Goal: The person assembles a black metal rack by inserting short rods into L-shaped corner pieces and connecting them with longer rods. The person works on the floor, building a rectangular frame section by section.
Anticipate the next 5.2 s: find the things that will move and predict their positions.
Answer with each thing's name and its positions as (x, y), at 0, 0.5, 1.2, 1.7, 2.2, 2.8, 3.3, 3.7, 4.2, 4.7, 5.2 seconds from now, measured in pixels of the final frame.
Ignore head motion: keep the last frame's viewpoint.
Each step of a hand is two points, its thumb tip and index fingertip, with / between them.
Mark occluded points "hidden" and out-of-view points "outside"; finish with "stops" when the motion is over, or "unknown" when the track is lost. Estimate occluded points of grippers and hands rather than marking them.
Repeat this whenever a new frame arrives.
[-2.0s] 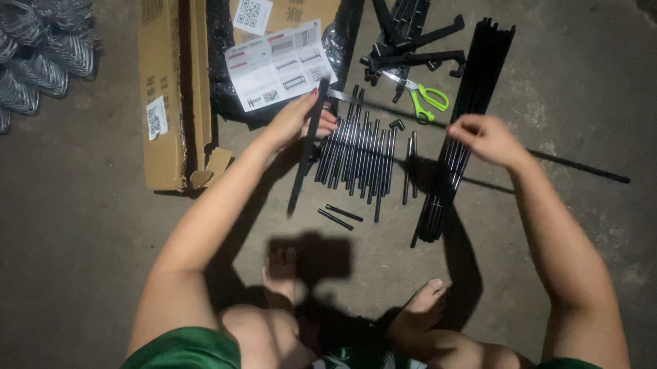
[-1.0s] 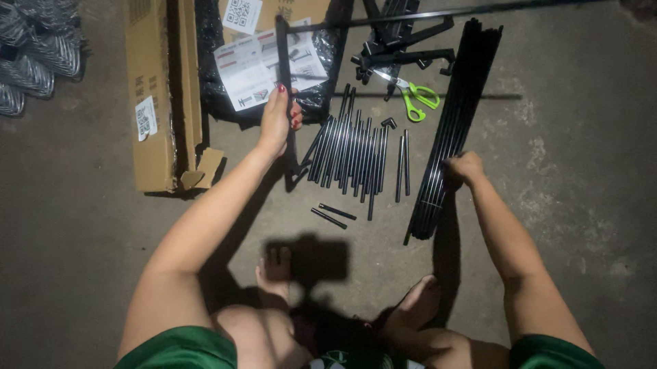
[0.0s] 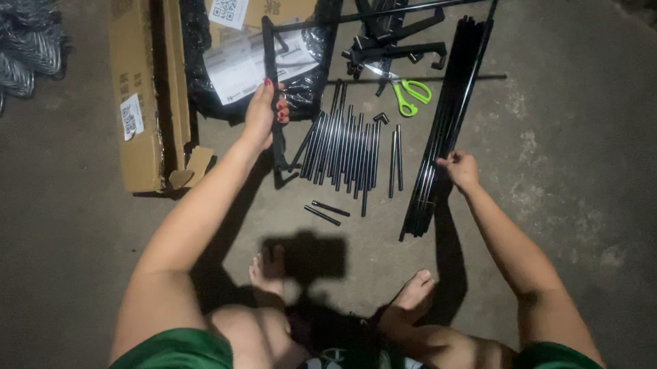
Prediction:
black plastic side bracket: (274, 92) (273, 95) (266, 89) (264, 89) (261, 93) (259, 100) (264, 103) (271, 85) (274, 87) (273, 86) (257, 81)
long black metal rod: (421, 7) (437, 14) (396, 4) (446, 43) (444, 95) (431, 116) (435, 122) (439, 43) (427, 24) (422, 28) (451, 31)
long black metal rod: (467, 97) (469, 106) (466, 172) (433, 146) (433, 152) (418, 159) (413, 162) (436, 90) (428, 71) (424, 72) (446, 86)
long black metal rod: hidden hidden hidden hidden hidden hidden hidden hidden hidden (481, 109) (494, 82)
left hand: (267, 81)/(282, 87) (266, 81)/(279, 89) (258, 74)/(274, 81) (262, 78)/(274, 77) (261, 82)/(270, 88) (263, 87)/(274, 93) (266, 90)/(274, 101) (268, 75)/(284, 82) (270, 79)/(284, 91) (268, 79)/(281, 90) (249, 76)/(265, 90)
right hand: (438, 160)/(447, 162) (448, 131)/(455, 132) (457, 167)/(458, 159) (457, 167)/(441, 143) (462, 173)/(441, 150) (440, 178)/(429, 158) (442, 179)/(431, 172) (445, 150)/(446, 138) (440, 154)/(454, 157) (455, 153)/(459, 156) (480, 102)/(481, 104)

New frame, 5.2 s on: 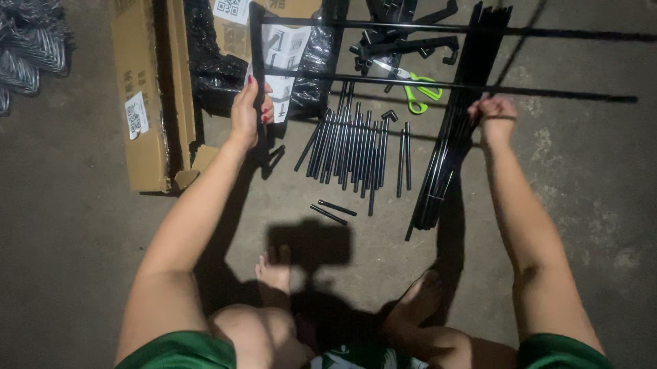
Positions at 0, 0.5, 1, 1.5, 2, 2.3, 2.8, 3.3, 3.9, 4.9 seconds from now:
black plastic side bracket: (259, 82) (251, 80) (244, 77) (252, 77) (255, 82) (251, 79) (253, 82) (259, 87) (232, 71) (230, 69)
long black metal rod: (457, 29) (398, 22) (286, 5) (340, 6) (401, 46) (440, 39) (427, 59) (431, 26) hidden hidden
long black metal rod: (452, 86) (403, 65) (414, 36) (442, 47) (402, 88) (443, 88) (425, 107) (435, 71) (364, 18) (341, 12)
long black metal rod: (501, 80) (438, 153) (439, 146) (434, 150) (440, 153) (427, 145) (416, 149) (437, 115) (391, 59) (393, 43)
left hand: (250, 77)/(267, 90) (246, 69)/(262, 75) (237, 62)/(255, 68) (242, 62)/(263, 70) (250, 68)/(267, 78) (244, 66)/(264, 78) (249, 70)/(266, 81) (253, 72)/(271, 81) (223, 59)/(242, 63) (217, 58)/(239, 62)
right hand: (487, 100)/(488, 102) (461, 173)/(457, 155) (469, 162)/(463, 147) (464, 166)/(452, 150) (464, 165)/(453, 150) (455, 162)/(443, 143) (442, 160)/(437, 151) (462, 124)/(459, 110) (448, 160)/(463, 165) (436, 149)/(455, 149)

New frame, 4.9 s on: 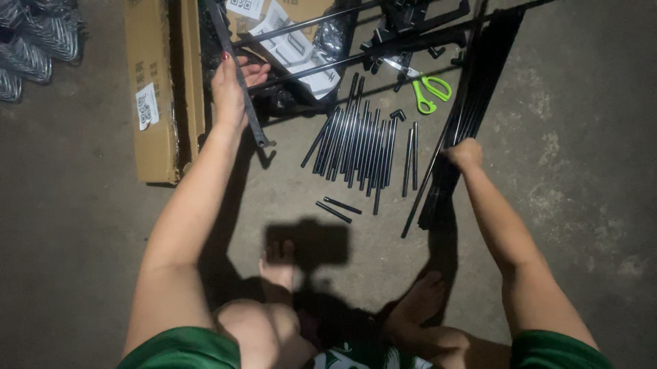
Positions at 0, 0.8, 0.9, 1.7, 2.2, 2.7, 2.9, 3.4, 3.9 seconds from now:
black plastic side bracket: (236, 67) (225, 61) (225, 62) (226, 61) (248, 66) (255, 59) (254, 57) (254, 61) (203, 79)
long black metal rod: hidden hidden hidden hidden (476, 4) (460, 7) outside outside outside
long black metal rod: (349, 11) (319, 4) (314, 6) (337, 11) (429, 49) (425, 69) (435, 70) (427, 72) (338, 6)
long black metal rod: (400, 44) (376, 33) (370, 34) (399, 43) (424, 100) (452, 114) (469, 118) (472, 120) (413, 33)
long black metal rod: (462, 108) (518, 132) (492, 141) (419, 166) (438, 162) (429, 159) (419, 163) (419, 165) (407, 91)
left hand: (224, 55)/(246, 60) (216, 50)/(237, 56) (215, 47)/(238, 52) (217, 41)/(238, 51) (244, 45)/(263, 57) (249, 46)/(266, 59) (244, 45)/(261, 59) (244, 51)/(262, 65) (187, 69)/(212, 76)
right hand: (441, 151)/(459, 151) (513, 150)/(516, 149) (499, 175)/(499, 181) (454, 181)/(443, 161) (465, 168)/(451, 153) (438, 168)/(433, 157) (429, 173)/(426, 162) (431, 174)/(423, 163) (474, 120)/(492, 95)

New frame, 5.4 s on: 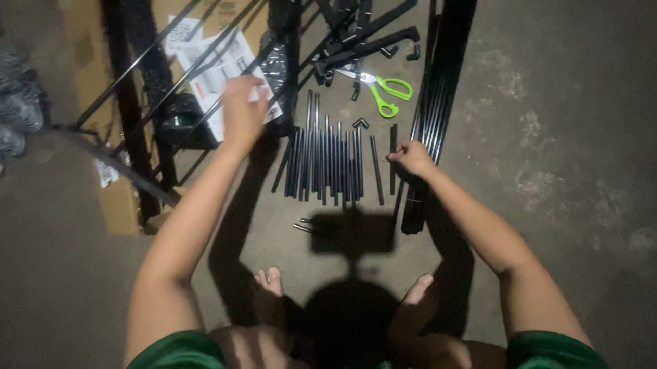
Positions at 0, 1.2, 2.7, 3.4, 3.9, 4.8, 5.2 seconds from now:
black plastic side bracket: (370, 47) (365, 66) (333, 94) (321, 100) (223, 112) (252, 181) (257, 196)
short black metal rod: (316, 223) (351, 196) (341, 195) (334, 196) (281, 194) (246, 278) (238, 296)
short black metal rod: (310, 231) (310, 231) (310, 231) (310, 231) (326, 217) (345, 112) (336, 129)
left hand: (266, 92)/(259, 83) (344, 96)/(343, 98) (326, 125)/(337, 140) (312, 138)/(327, 145) (236, 74)/(235, 63) (278, 118)/(288, 86) (291, 124)/(310, 113)
right hand: (390, 156)/(400, 155) (348, 205)/(346, 198) (353, 201)/(362, 193) (333, 199)/(336, 189) (328, 233)/(336, 216) (356, 121)/(356, 105) (352, 140)/(350, 123)

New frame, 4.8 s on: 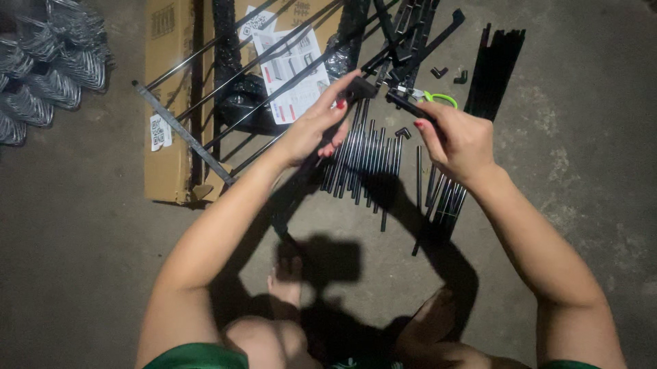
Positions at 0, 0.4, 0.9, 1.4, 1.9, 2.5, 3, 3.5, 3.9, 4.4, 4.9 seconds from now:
black plastic side bracket: (313, 159) (313, 173) (300, 188) (309, 204) (331, 214) (328, 237) (332, 202) (328, 224) (323, 206) (326, 184) (323, 189)
short black metal rod: (296, 248) (284, 263) (289, 258) hidden hidden hidden (325, 271) (321, 273) (318, 275) (328, 187) (334, 135)
short black metal rod: (411, 108) (394, 123) (368, 141) (372, 165) (379, 181) (377, 198) (400, 172) (387, 195) (390, 173) (370, 209) (358, 231)
left hand: (337, 105)/(350, 78) (348, 113)/(365, 106) (348, 117)/(346, 139) (354, 142)/(348, 160) (374, 127)/(397, 153) (375, 149)/(388, 175) (383, 148)/(375, 174) (375, 175)/(367, 198) (384, 144)/(374, 169) (343, 146)/(351, 149) (330, 200)/(321, 210)
right hand: (415, 120)/(419, 104) (405, 137)/(408, 121) (376, 158)/(380, 142) (379, 176)/(379, 162) (390, 191)/(389, 179) (382, 205)/(382, 192) (400, 179)/(401, 164) (389, 202)/(391, 191) (395, 178)/(389, 172) (409, 150)/(398, 156) (365, 236)/(359, 226)

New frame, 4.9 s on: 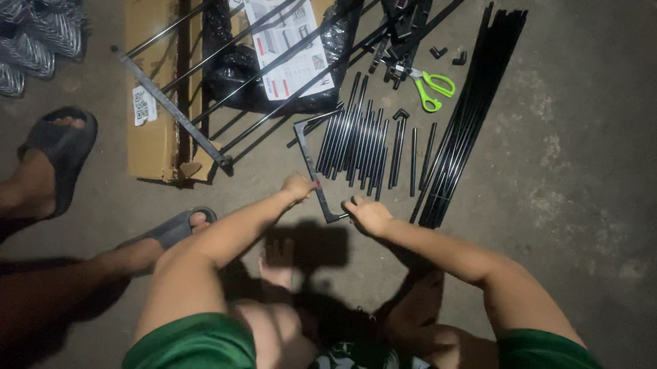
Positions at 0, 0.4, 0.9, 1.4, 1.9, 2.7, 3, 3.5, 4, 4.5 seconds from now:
black plastic side bracket: (174, 109) (174, 109) (174, 109) (174, 109) (152, 127) (106, 161) (118, 173) (108, 148) (101, 155) (103, 160)
long black metal rod: (195, 12) (195, 12) (195, 12) (195, 12) (224, 7) (215, 50) (220, 48) (264, 61) (251, 77) (255, 86)
long black metal rod: (251, 28) (251, 28) (251, 28) (251, 28) (259, 38) (243, 86) (241, 83) (267, 113) (257, 120) (257, 130)
long black metal rod: (284, 54) (284, 54) (284, 54) (284, 54) (289, 67) (262, 122) (262, 122) (280, 154) (274, 154) (270, 165)
long black metal rod: (310, 83) (310, 83) (310, 83) (310, 83) (313, 101) (287, 154) (282, 156) (297, 189) (284, 186) (291, 190)
black plastic side bracket: (313, 172) (329, 170) (324, 105) (357, 78) (434, 78) (403, 94) (417, 94) (479, 76) (442, 103) (448, 106)
short black metal rod: (324, 116) (323, 117) (295, 19) hidden hidden hidden hidden outside hidden hidden
short black metal rod: (349, 215) (376, 209) (409, 139) hidden hidden hidden hidden (455, 147) hidden hidden
left hand: (320, 183)/(311, 194) (334, 166)/(331, 169) (331, 114)/(330, 105) (340, 119)/(332, 105) (280, 124)/(275, 128) (257, 109)/(252, 104) (244, 29)/(241, 24) (282, 66)/(273, 62) (319, 77)/(303, 69) (412, 71)/(405, 69)
right hand: (356, 220)/(350, 210) (374, 213)/(375, 208) (440, 147)/(446, 134) (364, 128)/(367, 105) (431, 98)/(429, 92) (389, 105)/(394, 100) (407, 113)/(408, 107) (483, 83)/(473, 76) (448, 107)/(433, 103) (451, 110)/(444, 112)

